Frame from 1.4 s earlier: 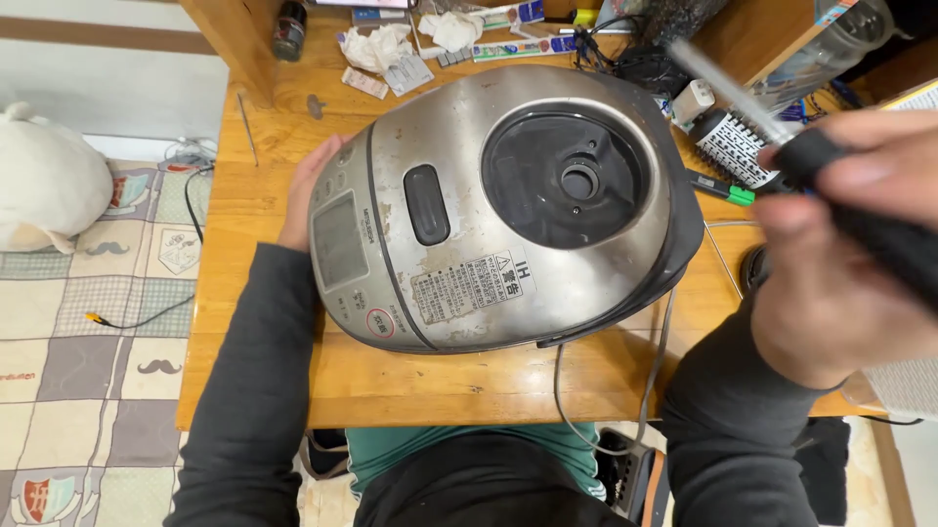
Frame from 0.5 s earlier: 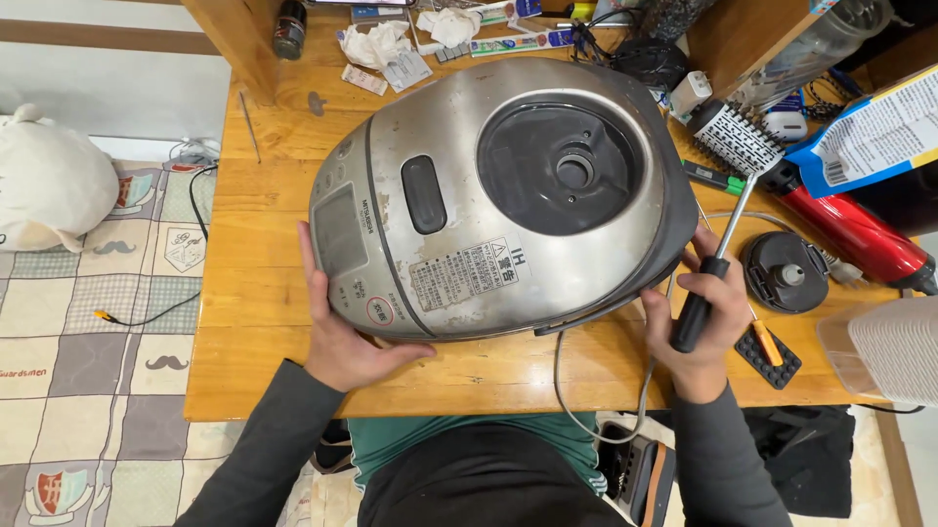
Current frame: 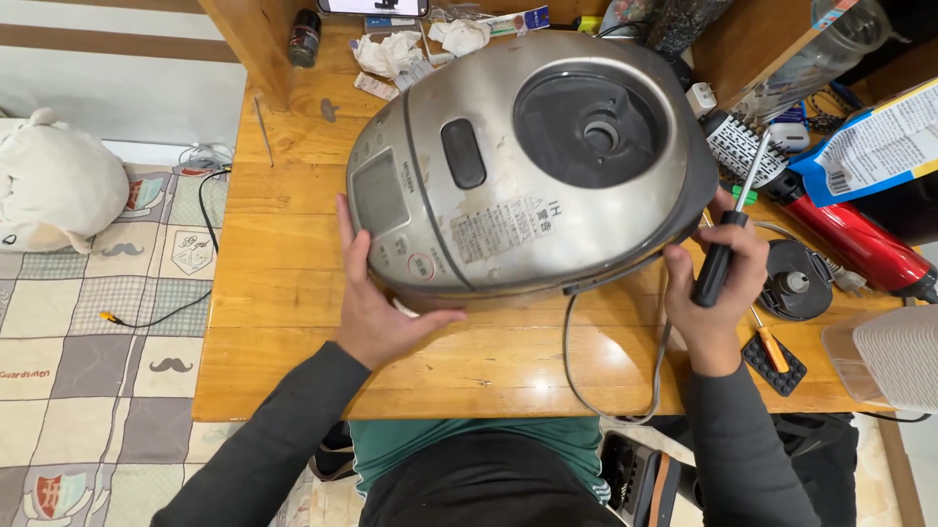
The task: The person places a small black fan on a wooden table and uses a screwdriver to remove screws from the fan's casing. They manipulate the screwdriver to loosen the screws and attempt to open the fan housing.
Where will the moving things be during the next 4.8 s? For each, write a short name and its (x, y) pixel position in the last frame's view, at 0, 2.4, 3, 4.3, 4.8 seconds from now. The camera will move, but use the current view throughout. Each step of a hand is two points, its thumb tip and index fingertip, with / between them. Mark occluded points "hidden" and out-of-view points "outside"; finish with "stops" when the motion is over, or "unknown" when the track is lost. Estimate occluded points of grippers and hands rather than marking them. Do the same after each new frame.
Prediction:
silver rice cooker: (531, 173) (546, 123) stops
small black fan: (642, 480) (642, 480) (641, 450) (668, 504) (713, 482)
left hand: (466, 313)/(357, 222) (293, 205)/(247, 188) (439, 168)/(347, 114) (473, 166)/(395, 98) (491, 190)/(420, 127)
right hand: (665, 240)/(711, 232) (670, 319)/(688, 311) (641, 444)/(667, 450) (693, 498)/(721, 496) unknown

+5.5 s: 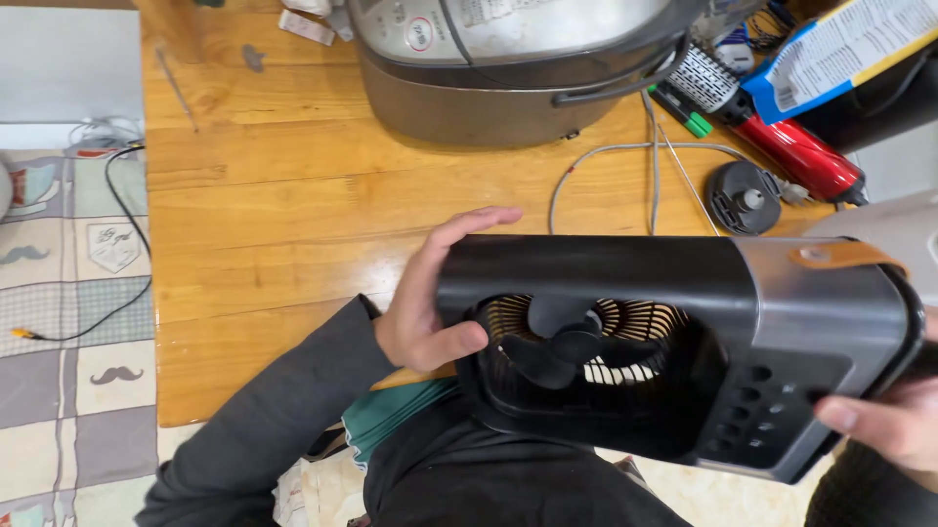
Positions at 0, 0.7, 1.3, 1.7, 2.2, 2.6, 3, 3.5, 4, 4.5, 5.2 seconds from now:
black-handled screwdriver: hidden hidden (672, 276) (663, 262) (658, 256) (654, 255) (628, 332) (691, 309) (704, 276) (678, 242) (675, 229)
small black fan: (674, 351) (521, 316) (517, 286) (509, 277) (499, 265) (497, 263) (498, 264) (491, 269) (451, 256) (432, 269) (426, 260)
left hand: (481, 332)/(493, 217) (374, 388)/(381, 397) (402, 376)/(427, 400) (391, 361)/(432, 377) (391, 363)/(431, 356) (399, 354)/(432, 351) (400, 360)/(433, 354) (413, 368)/(423, 362) (387, 364)/(397, 359) (364, 387)/(364, 376) (360, 372)/(364, 363)
right hand: (825, 399)/(827, 302) (654, 393)/(682, 353) (654, 339)/(646, 331) (647, 329)/(627, 315) (633, 314)/(617, 303) (625, 314)/(615, 303) (623, 309)/(618, 304) (627, 333)/(684, 304) (657, 314)/(690, 279) (645, 254)/(663, 252) (651, 245)/(661, 232)

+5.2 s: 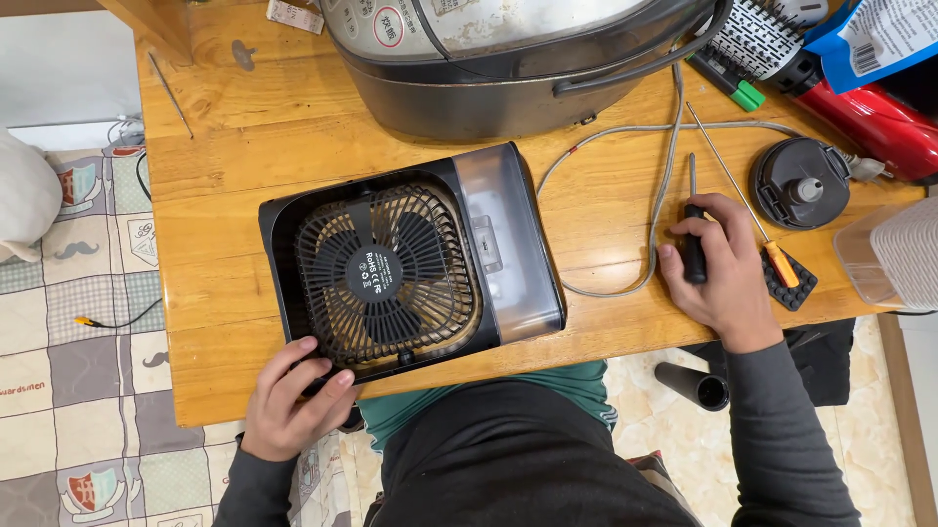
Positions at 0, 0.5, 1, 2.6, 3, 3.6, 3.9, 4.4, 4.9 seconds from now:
black-handled screwdriver: (693, 227) (689, 216) (689, 205) (677, 197) stops
small black fan: (413, 263) (437, 252) (457, 254) (450, 256) (454, 253) (458, 288) stops
yellow and red screwdriver: (756, 224) (756, 224) (756, 224) hidden hidden (616, 38) (595, 56) (598, 65) (565, 98)
left hand: (352, 376)/(347, 374) (378, 364)/(376, 358) (399, 361)/(394, 358) (444, 170)/(450, 151) (460, 169)/(468, 147) (480, 212)/(491, 184) stops
right hand: (667, 244)/(680, 228) (670, 241)/(676, 215) (677, 225)/(678, 195) unknown

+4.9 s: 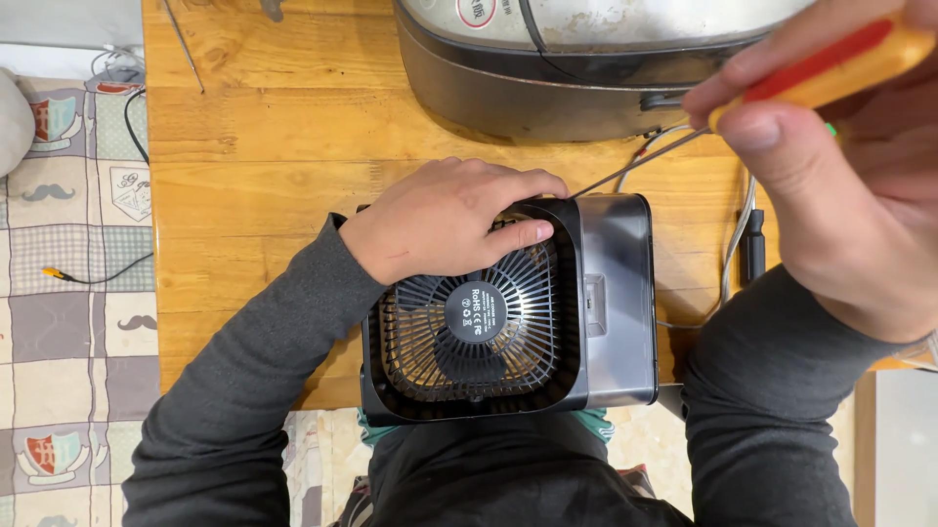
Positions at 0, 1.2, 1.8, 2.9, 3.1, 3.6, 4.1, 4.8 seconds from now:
yellow and red screwdriver: (718, 123) (696, 139) (687, 125) (709, 122) (706, 119) (701, 126) (711, 126) (713, 114)
right hand: (740, 95)/(740, 68) (744, 130)/(828, 65) (717, 104)/(864, 23) (764, 62)/(860, 12) (805, 61)/(849, 6) (805, 51)/outside (721, 87)/(850, 3) (787, 51)/outside

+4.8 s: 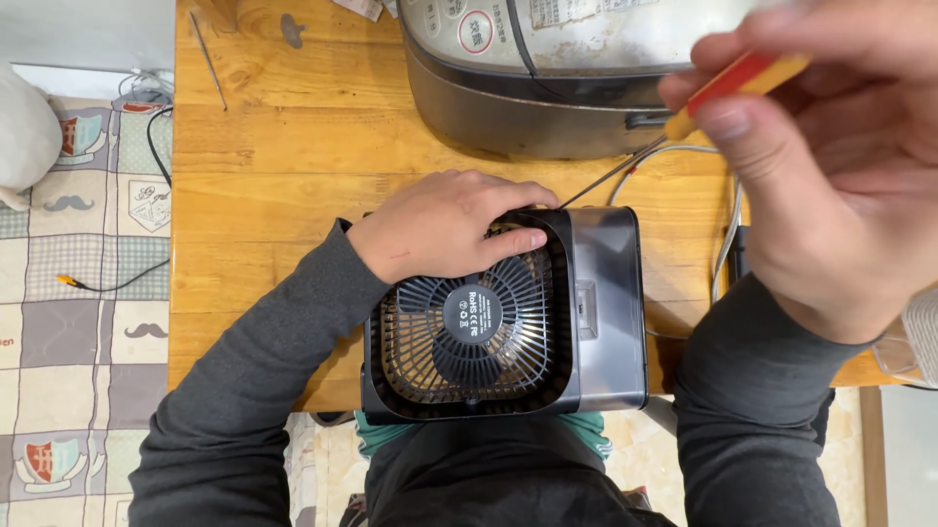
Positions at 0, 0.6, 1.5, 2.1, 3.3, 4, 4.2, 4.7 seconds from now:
yellow and red screwdriver: (677, 127) (679, 130) (665, 135) (674, 125) (657, 152) (648, 123) (645, 125) (656, 132)
right hand: (736, 75)/(768, 29) (732, 88)/(776, 26) (729, 84)/(760, 20) (695, 120)/(779, 44) (596, 209)/(631, 174) (608, 169)/(602, 157) (599, 159)/(601, 160) (588, 176)/(606, 172)

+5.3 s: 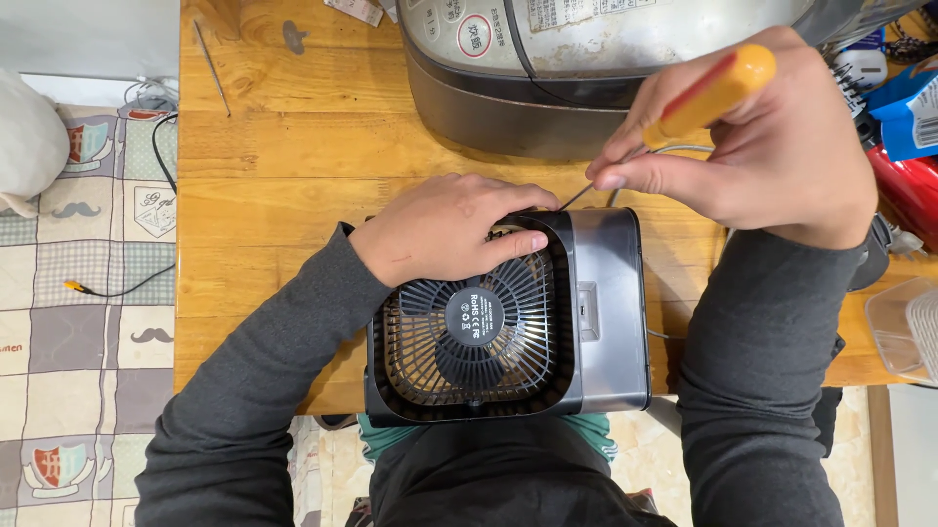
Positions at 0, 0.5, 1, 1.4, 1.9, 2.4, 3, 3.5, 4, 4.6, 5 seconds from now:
yellow and red screwdriver: (652, 135) (662, 141) (649, 135) (658, 125) (782, 95) (666, 104) (574, 115) (560, 121) (498, 148) stops
left hand: (544, 239)/(558, 205) (545, 240)/(558, 205) (544, 241)/(557, 206) (544, 241)/(557, 208) (545, 241)/(558, 211) (481, 241)/(478, 220) (440, 223)/(455, 218) stops
right hand: (585, 183)/(609, 172) (597, 190)/(609, 188) (596, 180)/(604, 175) (614, 163)/(598, 164) (670, 151)/(682, 129) (575, 140)/(585, 129) (513, 157)/(521, 144) (499, 161)/(507, 154) (468, 179)/(465, 168) (466, 172)/(469, 171) (462, 173)/(469, 167)

